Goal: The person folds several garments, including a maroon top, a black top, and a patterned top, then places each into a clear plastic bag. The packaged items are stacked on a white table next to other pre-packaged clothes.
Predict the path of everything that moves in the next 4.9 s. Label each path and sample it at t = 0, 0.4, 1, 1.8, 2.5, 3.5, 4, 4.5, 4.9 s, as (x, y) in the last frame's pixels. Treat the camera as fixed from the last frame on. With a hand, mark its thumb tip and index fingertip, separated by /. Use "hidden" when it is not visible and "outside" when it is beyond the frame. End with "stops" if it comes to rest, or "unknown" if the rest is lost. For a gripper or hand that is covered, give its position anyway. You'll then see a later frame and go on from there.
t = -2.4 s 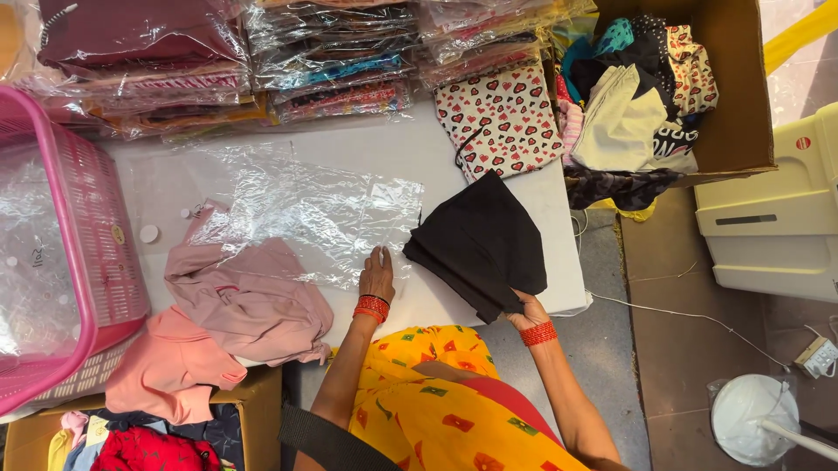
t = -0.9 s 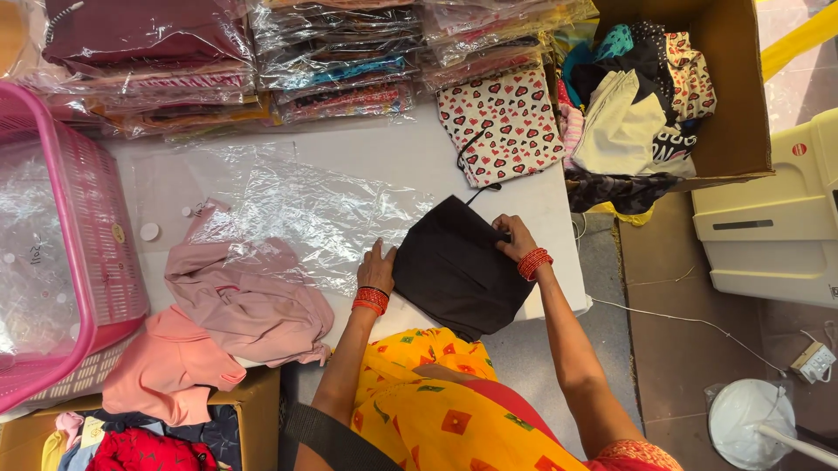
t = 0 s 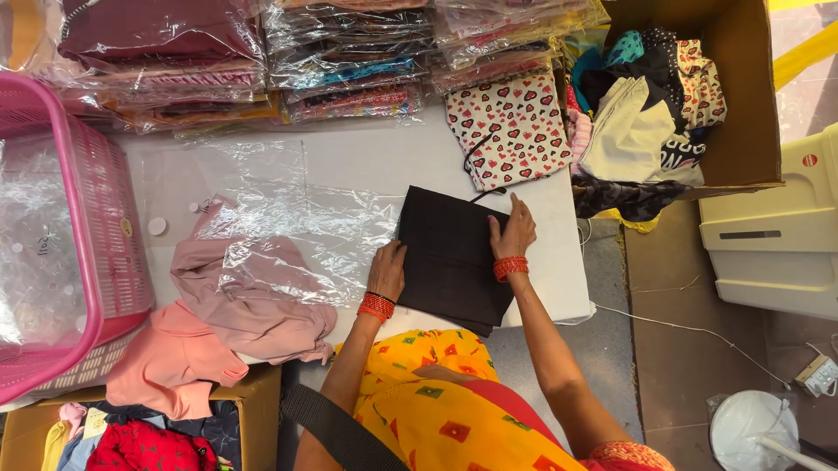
black folded garment: (453, 258) (457, 255) (459, 264) (465, 270) (469, 263) (464, 264) (466, 260) (460, 256) (458, 246)
left hand: (394, 266)/(399, 243) (409, 275)/(403, 246) (439, 266)/(429, 235) (442, 237)/(434, 220) (429, 276)/(415, 261) (420, 280)/(406, 262) (437, 297)/(419, 255) (436, 294)/(419, 256) (422, 266)/(434, 256)
right hand: (491, 216)/(514, 193) (491, 266)/(524, 257) (431, 208)/(440, 195) (436, 225)/(435, 219) (441, 204)/(441, 205) (452, 208)/(476, 187) (483, 283)/(511, 276) (467, 290)/(489, 261) (433, 299)/(477, 258)

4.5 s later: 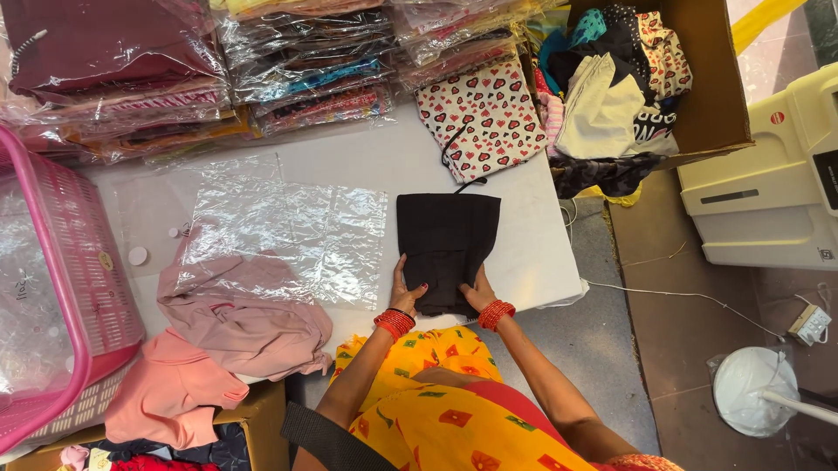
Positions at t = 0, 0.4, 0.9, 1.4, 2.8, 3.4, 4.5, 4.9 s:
black folded garment: (446, 249) (444, 239) (457, 238) (452, 238) (423, 242) (422, 242) (416, 263) (414, 275)
clear plastic bag: (285, 243) (285, 243) (282, 243) (288, 230) (297, 235) (295, 227) (329, 215) (334, 217)
left hand: (427, 289)/(406, 253) (409, 263)/(421, 252) (389, 262)/(362, 239) (384, 257)/(383, 255) (374, 263)/(374, 260) (361, 229)/(361, 228) (390, 228)/(386, 226) (394, 238)/(390, 233)
right hand: (458, 282)/(477, 251) (423, 294)/(463, 249) (458, 283)/(475, 248) (463, 289)/(471, 249) (455, 289)/(453, 248) (455, 292)/(450, 253) (458, 307)/(442, 269) (452, 316)/(437, 279)

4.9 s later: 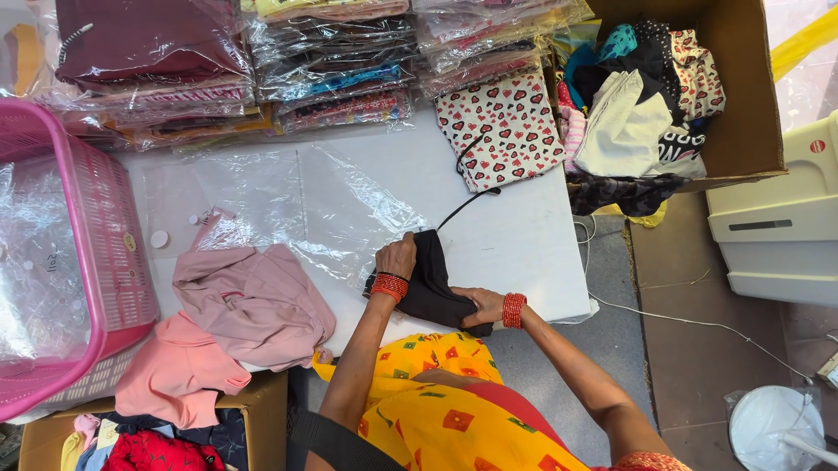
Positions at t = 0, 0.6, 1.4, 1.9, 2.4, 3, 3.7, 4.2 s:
black folded garment: (427, 281) (421, 270) (376, 239) (373, 233) (359, 231) (362, 220) (365, 219) (368, 227)
clear plastic bag: (351, 220) (366, 218) (391, 238) (387, 238) (379, 238) (382, 234) (388, 234) (388, 239)
left hand: (409, 243)/(407, 238) (416, 266)/(420, 252) (448, 290)/(454, 270) (447, 291)/(454, 265) (452, 295)/(460, 265) (360, 241)/(340, 220) (407, 275)/(391, 240) (422, 312)/(429, 282)
right hand: (462, 325)/(450, 288) (456, 312)/(444, 275) (411, 281)/(407, 241) (426, 259)/(430, 216) (417, 232)/(414, 208) (391, 250)/(381, 226) (404, 275)/(394, 245) (493, 235)/(486, 226)

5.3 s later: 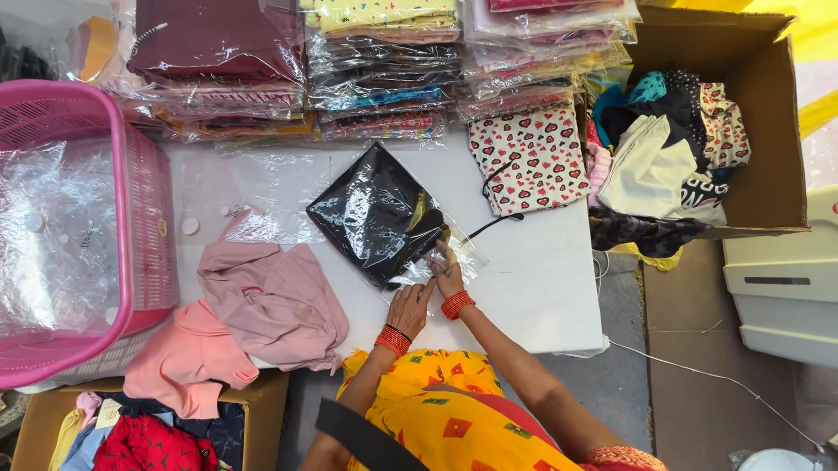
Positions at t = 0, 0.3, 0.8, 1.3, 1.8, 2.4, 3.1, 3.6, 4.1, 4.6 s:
black folded garment: (377, 215) (379, 211) (379, 217) (401, 232) (403, 225) (398, 218) (398, 249) (393, 258) (389, 268) (151, 93)
clear plastic bag: (393, 229) (394, 227) (391, 236) (408, 250) (405, 230) (398, 222) (397, 251) (391, 261) (387, 270) (92, 76)
left hand: (420, 303)/(433, 279) (408, 302)/(401, 289) (403, 305)/(363, 281) (388, 313)/(357, 285) (382, 309)/(374, 282) (353, 281)/(352, 275) (342, 290)/(324, 296) (372, 290)/(330, 278) (357, 287)/(340, 259) (172, 154)/(136, 114)
right hand: (432, 262)/(434, 239) (470, 266)/(465, 258) (458, 239)/(458, 220) (477, 279)/(476, 269) (485, 261)/(477, 254) (475, 252)/(473, 248) (418, 328)/(421, 324) (443, 227)/(455, 200) (435, 258)/(444, 221) (287, 109)/(289, 41)

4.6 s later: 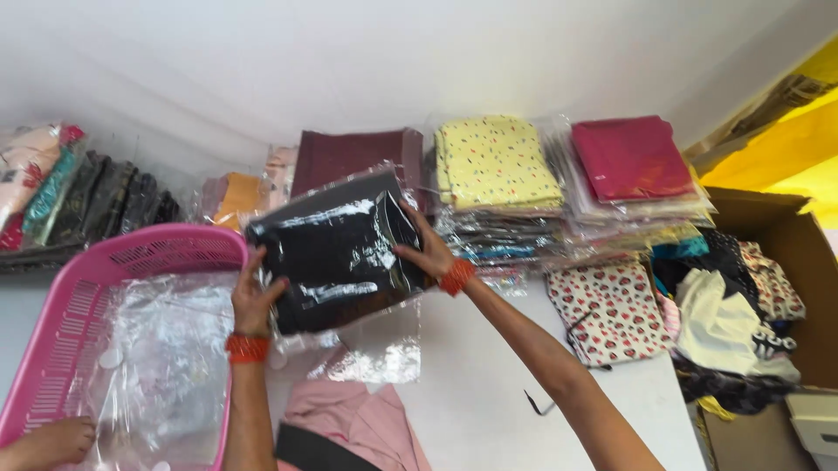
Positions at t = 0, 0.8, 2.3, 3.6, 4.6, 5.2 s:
black folded garment: (337, 253) (352, 177) (363, 172) stops
clear plastic bag: (337, 253) (352, 177) (363, 174) stops
clear plastic bag: (356, 345) hidden (398, 356) (477, 377) (479, 370) (483, 378)
left hand: (285, 285)/(263, 251) (312, 175)/(308, 145) (446, 378)/(443, 369) (443, 450)/(444, 423) (436, 412)/(436, 385) (461, 444)/(462, 410)
right hand: (393, 251)/(403, 200) (385, 203)/(399, 173) (533, 417)/(530, 399) (552, 377)/(548, 364) (545, 373)/(554, 346) (581, 332)/(616, 334)

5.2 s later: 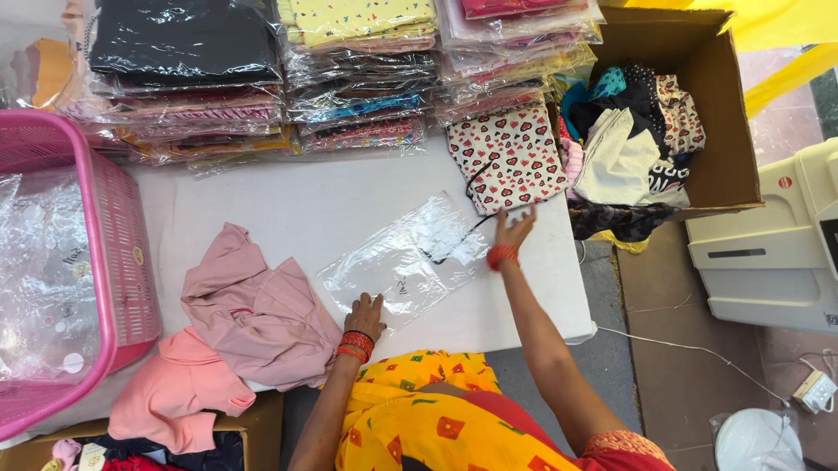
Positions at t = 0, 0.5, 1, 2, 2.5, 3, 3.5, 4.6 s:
clear plastic bag: (403, 264) (396, 262) (379, 287) (362, 266) (357, 269) (354, 264) stops
clear plastic bag: hidden hidden hidden (54, 273) (54, 273) (54, 273) (43, 266) (29, 260)
left hand: (383, 327)/(382, 297) (379, 325)/(373, 294) (362, 308)/(370, 288) (317, 285)/(324, 278) (147, 294)/(126, 274) (164, 272)/(165, 261) (104, 269)/(107, 274) (111, 283)/(95, 250)
right hand: (500, 208)/(535, 204) (517, 160)/(518, 164) (534, 176)/(529, 174) (394, 289)/(385, 261) (386, 296)/(385, 265) (382, 291)/(383, 261) stops

